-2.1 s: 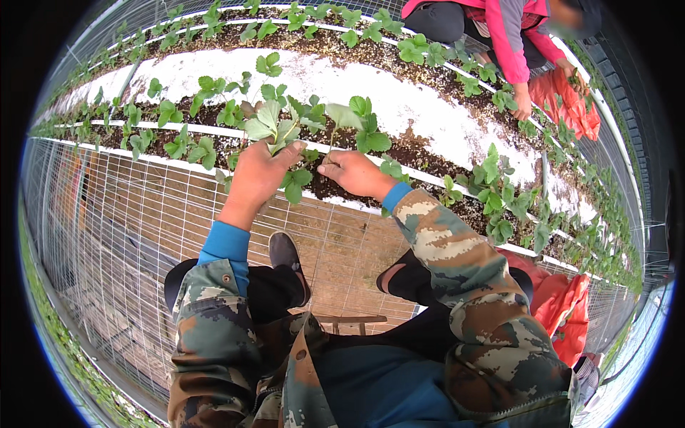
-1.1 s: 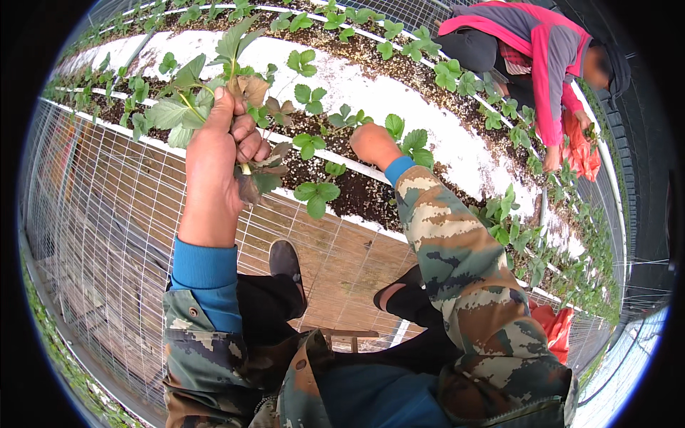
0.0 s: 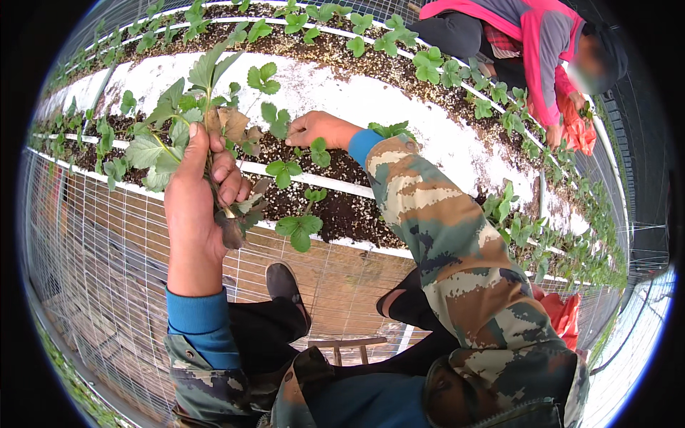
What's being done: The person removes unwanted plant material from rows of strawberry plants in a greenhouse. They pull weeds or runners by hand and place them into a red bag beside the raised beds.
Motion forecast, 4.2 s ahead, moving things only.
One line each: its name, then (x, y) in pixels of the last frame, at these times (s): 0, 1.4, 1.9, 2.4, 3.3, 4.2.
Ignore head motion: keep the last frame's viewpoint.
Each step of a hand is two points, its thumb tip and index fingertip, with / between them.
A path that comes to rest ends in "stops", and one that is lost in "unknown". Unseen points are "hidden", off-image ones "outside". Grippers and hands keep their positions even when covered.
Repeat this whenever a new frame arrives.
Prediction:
bunch of green and withered strawberry leaves: (200, 137) (126, 163) (121, 171) stops
small withered strawberry sprig: hidden (248, 138) (224, 151) (233, 156) (266, 130) (251, 141)
left hand: (195, 125)/(217, 145) (125, 147)/(151, 153) (119, 150)/(145, 156) (108, 151)/(129, 158) (111, 152)/(134, 158) (106, 154)/(126, 161)
right hand: (287, 144)/(293, 142) (244, 156)/(252, 161) (244, 166)/(246, 163) (251, 170)/(254, 175) (258, 147)/(262, 157) (245, 158)/(247, 160)

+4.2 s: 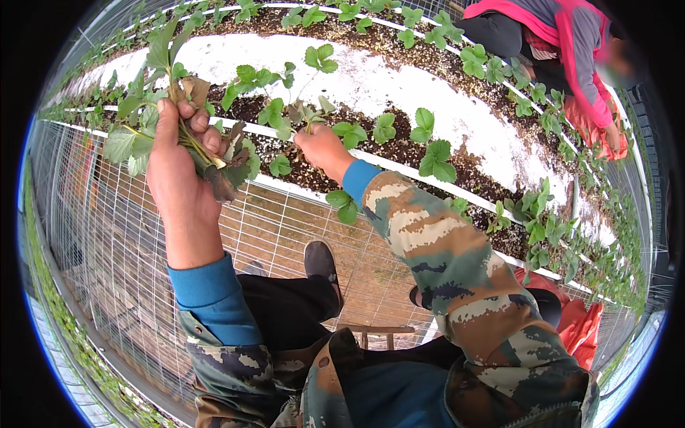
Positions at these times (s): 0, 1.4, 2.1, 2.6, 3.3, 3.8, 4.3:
bunch of green and withered strawberry leaves: (175, 120) (210, 111) (199, 115) (216, 93) (216, 90) (203, 93) (293, 73)
left hand: (164, 105)/(186, 113) (211, 112)/(230, 108) (195, 101)/(219, 107) (208, 81)/(230, 89) (206, 81)/(228, 86) (191, 87)/(214, 92) (293, 77)/(308, 98)
right hand: (294, 134)/(296, 137) (238, 154)/(241, 88) (310, 112)/(300, 108) (296, 115)/(302, 115) (295, 121)/(296, 123) (299, 117)/(301, 120) (348, 73)/(338, 93)

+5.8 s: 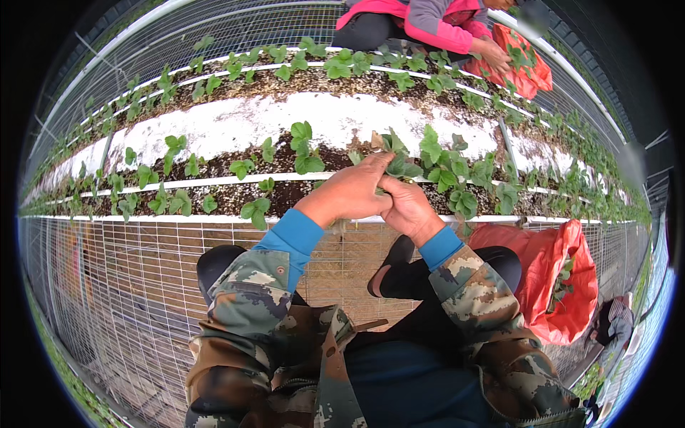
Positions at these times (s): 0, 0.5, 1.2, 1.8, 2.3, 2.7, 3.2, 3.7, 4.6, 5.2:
bunch of green and withered strawberry leaves: (392, 160) (403, 164) (566, 285) stops
left hand: (386, 202)/(388, 152) (403, 214)/(406, 158) (380, 209)/(374, 190) (311, 204)/(300, 187) (283, 160)/(274, 150) (277, 155)/(267, 145) (287, 162)/(279, 148) (314, 191)/(303, 167) (352, 240)/(350, 225) (352, 226)/(347, 212)
right hand: (378, 176)/(367, 172) (390, 184)/(386, 173) (586, 297)/(598, 282) (368, 211)/(371, 206) (309, 167)/(321, 139) (345, 120)/(343, 125) (370, 208)/(368, 197) (356, 212)/(361, 201) (448, 206)/(457, 201) (456, 200)/(464, 195)

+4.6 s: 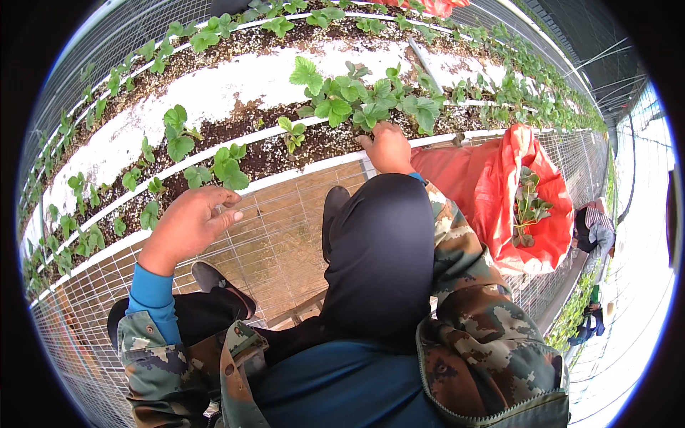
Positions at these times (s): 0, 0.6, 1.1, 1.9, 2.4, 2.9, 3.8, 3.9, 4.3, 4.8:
strawberry leaf with stem: hidden hidden hidden (382, 114) (393, 126) (530, 184) hidden hidden hidden hidden
left hand: (239, 218)/(235, 201) (237, 201)/(231, 187) (240, 193)/(233, 182) (231, 198)/(226, 185) (232, 199)/(227, 185) (243, 207)/(238, 193) (241, 219)/(235, 205) (246, 215)/(241, 203) (255, 216)/(251, 203) (252, 218)/(248, 203)
right hand: (361, 141)/(370, 133) (372, 132)/(382, 125) (350, 143)/(359, 134) (355, 128)/(358, 129) (381, 148)/(381, 148) (535, 190)/(545, 173) (335, 109)/(331, 98) (342, 108)/(339, 98) (347, 97)/(344, 92) (356, 106)/(357, 100)

